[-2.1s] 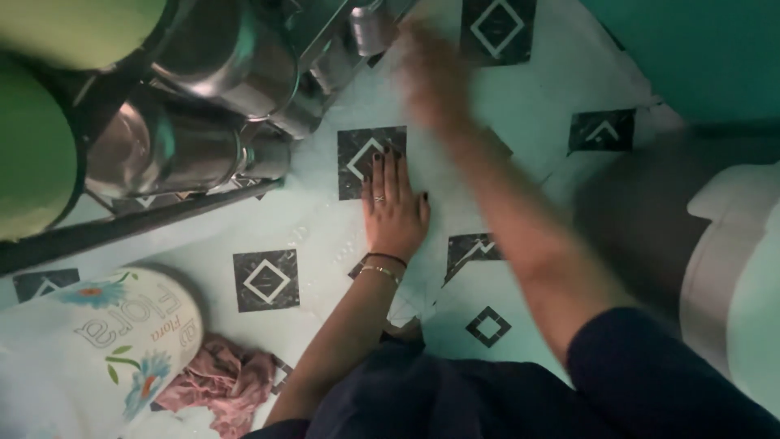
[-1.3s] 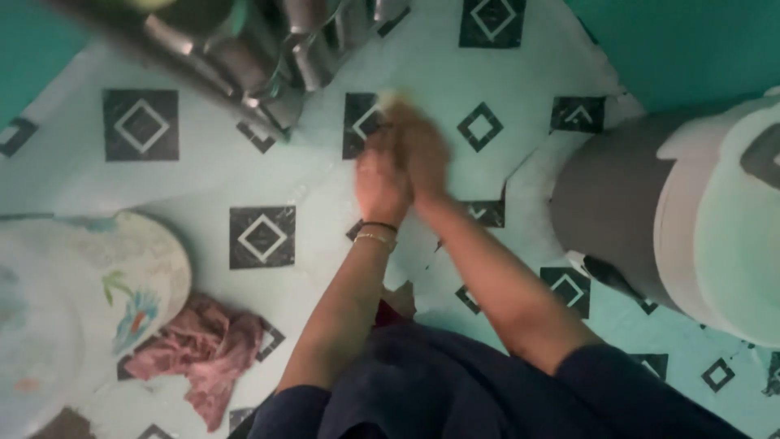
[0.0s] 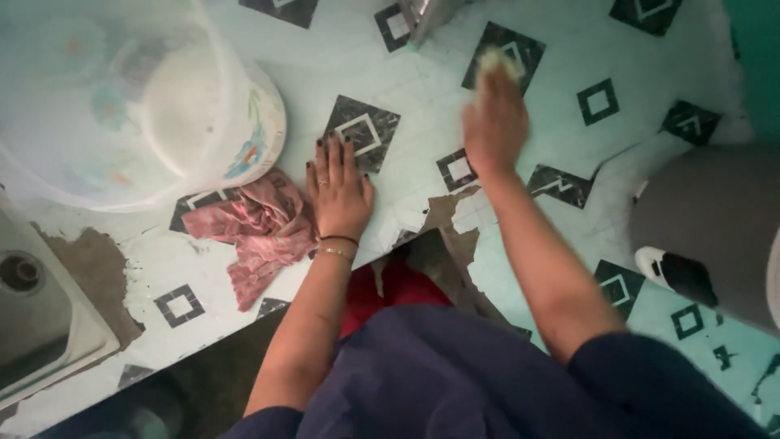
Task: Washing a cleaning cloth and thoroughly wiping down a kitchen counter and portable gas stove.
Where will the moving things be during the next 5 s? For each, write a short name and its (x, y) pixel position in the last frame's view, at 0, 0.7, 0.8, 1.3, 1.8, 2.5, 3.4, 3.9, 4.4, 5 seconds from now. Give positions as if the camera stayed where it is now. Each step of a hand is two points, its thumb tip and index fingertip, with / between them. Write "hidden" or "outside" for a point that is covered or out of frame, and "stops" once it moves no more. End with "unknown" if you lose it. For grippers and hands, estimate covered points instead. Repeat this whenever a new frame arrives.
yellow sponge: (492, 63) (306, 136) (331, 98) (317, 88) (252, 114) hidden (199, 288) (185, 219) (181, 256) (198, 210)
pink cloth: (260, 232) (240, 236) (227, 240) (127, 262) (54, 317) (47, 296) stops
left hand: (364, 179)/(345, 140) (313, 204)/(301, 172) (291, 212)/(279, 178) (176, 240)/(154, 216) (76, 264)/(27, 276) (144, 295)/(122, 282) (167, 306)/(136, 286) (162, 314)/(136, 295) (160, 312)/(136, 295) (173, 301)/(146, 282)
right hand: (461, 106)/(470, 71) (310, 179)/(298, 146) (319, 139)/(323, 103) (299, 131)/(299, 94) (243, 157)/(238, 120) (186, 268)/(193, 263) (193, 276)/(193, 271) (187, 222)/(192, 222) (176, 259)/(178, 249) (204, 221)/(206, 221)

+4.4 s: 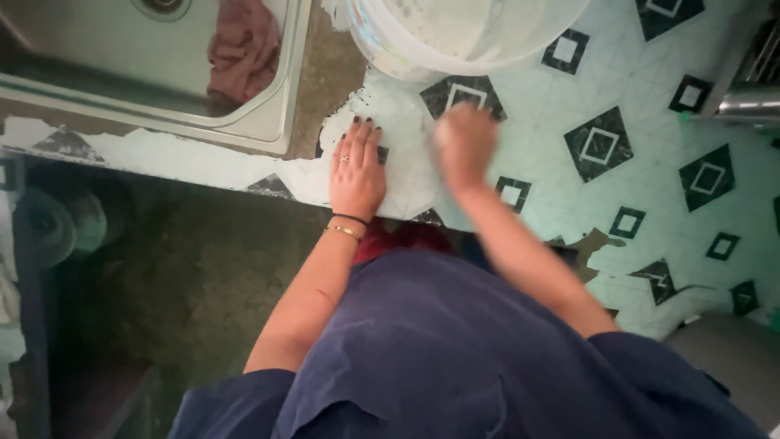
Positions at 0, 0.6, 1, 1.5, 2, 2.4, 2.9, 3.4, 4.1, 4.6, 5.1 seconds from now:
yellow sponge: (439, 129) (454, 99) (518, 83) (617, 158) (518, 163) (511, 113) (716, 34) outside (560, 82) outside (562, 42)
translucent flower-print bucket: (457, 33) (457, 33) (457, 33) (457, 33) (457, 33) (457, 33) (457, 33) (457, 33) (457, 33) outside (596, 104)
left hand: (373, 158)/(375, 129) (389, 158)/(389, 126) (398, 169)/(402, 128) (387, 163)/(393, 127) (408, 170)/(414, 133) (476, 159)/(488, 128) (538, 122)/(552, 75) (538, 115)/(554, 70) (479, 119)/(478, 99) (389, 10)/(361, 24) (542, 121)/(515, 109)
right hand: (432, 129)/(443, 122) (447, 111)/(450, 112) (494, 107)/(508, 83) (565, 175)/(597, 157) (496, 191)/(506, 166) (493, 154)/(506, 120) (654, 52)/(701, 31) outside (551, 81)/(561, 85) outside (477, 73)/(479, 24)

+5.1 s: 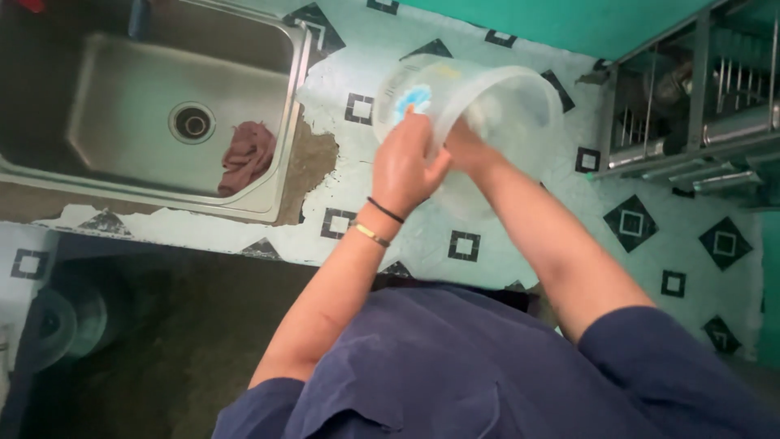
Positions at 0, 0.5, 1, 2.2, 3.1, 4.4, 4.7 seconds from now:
yellow sponge: (473, 119) (558, 147) (491, 106) (383, 83) (571, 117) (301, 106) (416, 136)
translucent flower-print bucket: (475, 132) (564, 171) (609, 197) (581, 214) stops
left hand: (446, 147)/(426, 140) (530, 166)/(510, 161) (533, 179)/(522, 184) (366, 153)/(362, 121) (370, 124)/(360, 89) (297, 172)/(292, 143) (311, 185)/(309, 159)
right hand: (420, 145)/(415, 114) (584, 123)/(564, 124) (515, 110)/(504, 93) (382, 109)/(378, 86) (558, 116)/(578, 109) (306, 139)/(293, 114) (405, 153)/(405, 135)

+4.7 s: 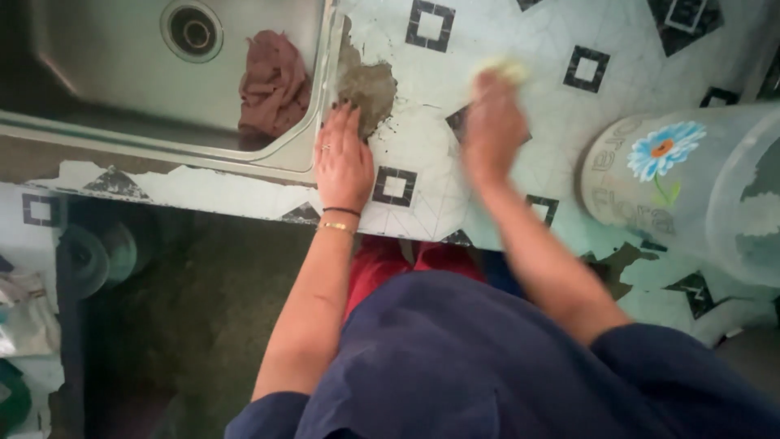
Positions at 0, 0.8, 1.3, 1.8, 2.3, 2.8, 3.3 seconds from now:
yellow sponge: (500, 76) (470, 125) (471, 146) (320, 138) (149, 168) outside outside
left hand: (360, 144)/(358, 109) (387, 198)/(378, 163) (382, 223)/(362, 193) (308, 227)/(271, 204) (170, 243)/(137, 205) (81, 263)/(26, 236) outside
right hand: (482, 100)/(484, 72) (461, 161)/(458, 134) (462, 179)/(462, 152) (335, 178)/(325, 158) (179, 215)/(154, 189) (47, 217)/outside outside

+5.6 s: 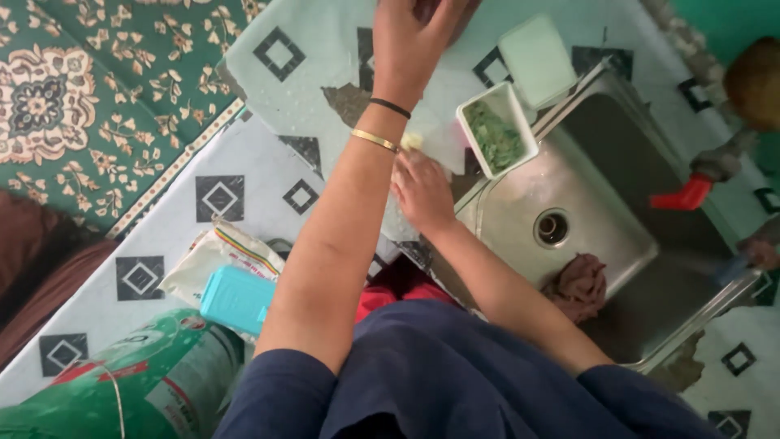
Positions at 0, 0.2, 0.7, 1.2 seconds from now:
yellow sponge: (412, 144) (415, 133) (401, 129) (260, 71)
reddish-brown lidded pitcher: (445, 15) (427, 30) (161, 181) (194, 186)
left hand: outside outside/(378, 28) (94, 263)/(132, 240) (147, 247)/(171, 248)
right hand: (397, 180)/(396, 156) (394, 169)/(395, 142) (372, 151)/(375, 122) (262, 99)/(251, 68)

